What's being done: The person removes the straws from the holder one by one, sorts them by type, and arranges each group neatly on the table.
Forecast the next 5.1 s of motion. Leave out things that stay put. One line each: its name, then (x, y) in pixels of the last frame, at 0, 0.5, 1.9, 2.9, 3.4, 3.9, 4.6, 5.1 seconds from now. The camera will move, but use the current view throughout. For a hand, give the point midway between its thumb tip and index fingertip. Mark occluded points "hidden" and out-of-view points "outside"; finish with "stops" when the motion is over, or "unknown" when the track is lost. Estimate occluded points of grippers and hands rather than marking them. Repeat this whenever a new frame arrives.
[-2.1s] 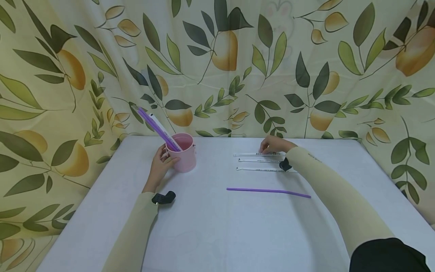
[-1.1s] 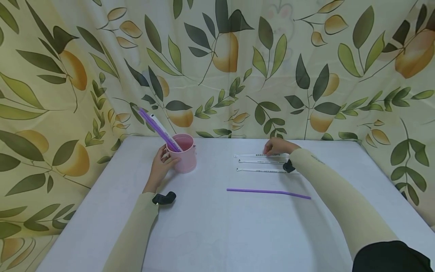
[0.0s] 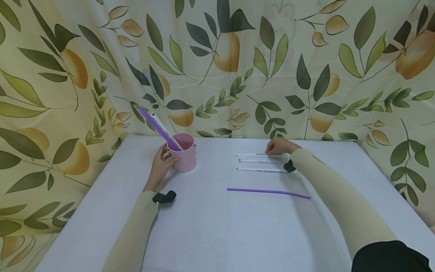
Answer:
right hand: (275, 155) (275, 149) (223, 126) (187, 130) (179, 134) (176, 137) (175, 138) (175, 131)

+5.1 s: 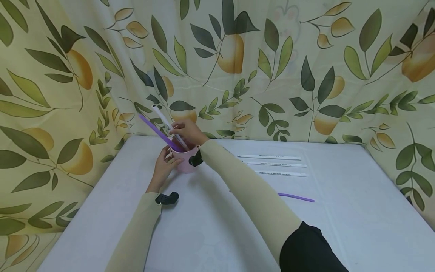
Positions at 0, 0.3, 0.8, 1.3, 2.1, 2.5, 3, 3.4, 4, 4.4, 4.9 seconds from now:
white paper-wrapped straw: (172, 129) (172, 123) (175, 111) (192, 93) (252, 118) (265, 129) (266, 138) (267, 144) (267, 148) (267, 148) (276, 154)
right hand: (178, 132) (178, 124) (180, 111) (201, 99) (253, 118) (263, 130) (265, 140) (266, 146) (267, 150) (267, 151) (269, 144)

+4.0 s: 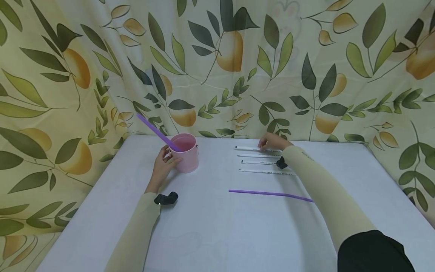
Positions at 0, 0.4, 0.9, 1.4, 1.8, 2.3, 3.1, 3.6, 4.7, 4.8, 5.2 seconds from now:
white paper-wrapped straw: (264, 150) (264, 150) (272, 158) stops
purple straw in clear wrapper: hidden hidden hidden hidden hidden hidden (163, 134) (163, 135) (170, 107) (171, 105) (174, 100)
right hand: (267, 150) (267, 150) (269, 143) (259, 128) (236, 120) (200, 127) (176, 144) (176, 143) (180, 112) (181, 112) (184, 107)

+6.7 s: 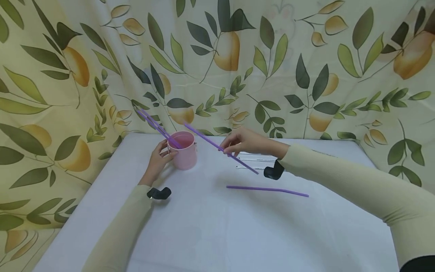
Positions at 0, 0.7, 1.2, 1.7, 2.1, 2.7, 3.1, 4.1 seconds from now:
purple straw in clear wrapper: (221, 149) (254, 184) (267, 193) (269, 193) (271, 194) (269, 194) (270, 195) (260, 194)
right hand: (230, 152) (258, 187) (270, 195) (272, 196) (272, 197) (272, 197) (272, 197) (266, 182)

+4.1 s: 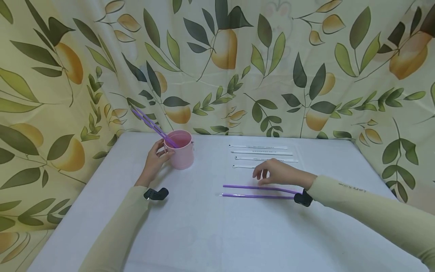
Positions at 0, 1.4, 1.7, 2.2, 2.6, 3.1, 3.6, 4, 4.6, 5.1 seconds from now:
purple straw in clear wrapper: (156, 128) (156, 128) (156, 128) (156, 128) (156, 128) (157, 135) (158, 132) (159, 121) (164, 98) (177, 108)
right hand: (263, 182) (218, 131) (205, 127) (182, 133) (174, 138) (171, 141) (170, 138) (169, 127) (174, 106) (189, 115)

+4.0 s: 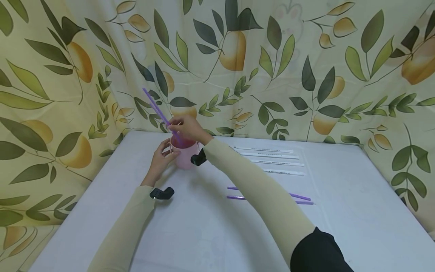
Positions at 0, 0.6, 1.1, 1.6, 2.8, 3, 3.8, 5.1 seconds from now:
purple straw in clear wrapper: (166, 121) (172, 99) (184, 108) (210, 135) (263, 189) (264, 197) (268, 208) (266, 208)
right hand: (176, 127) (182, 106) (196, 116) (220, 139) (268, 191) (270, 199) (272, 210) (269, 188)

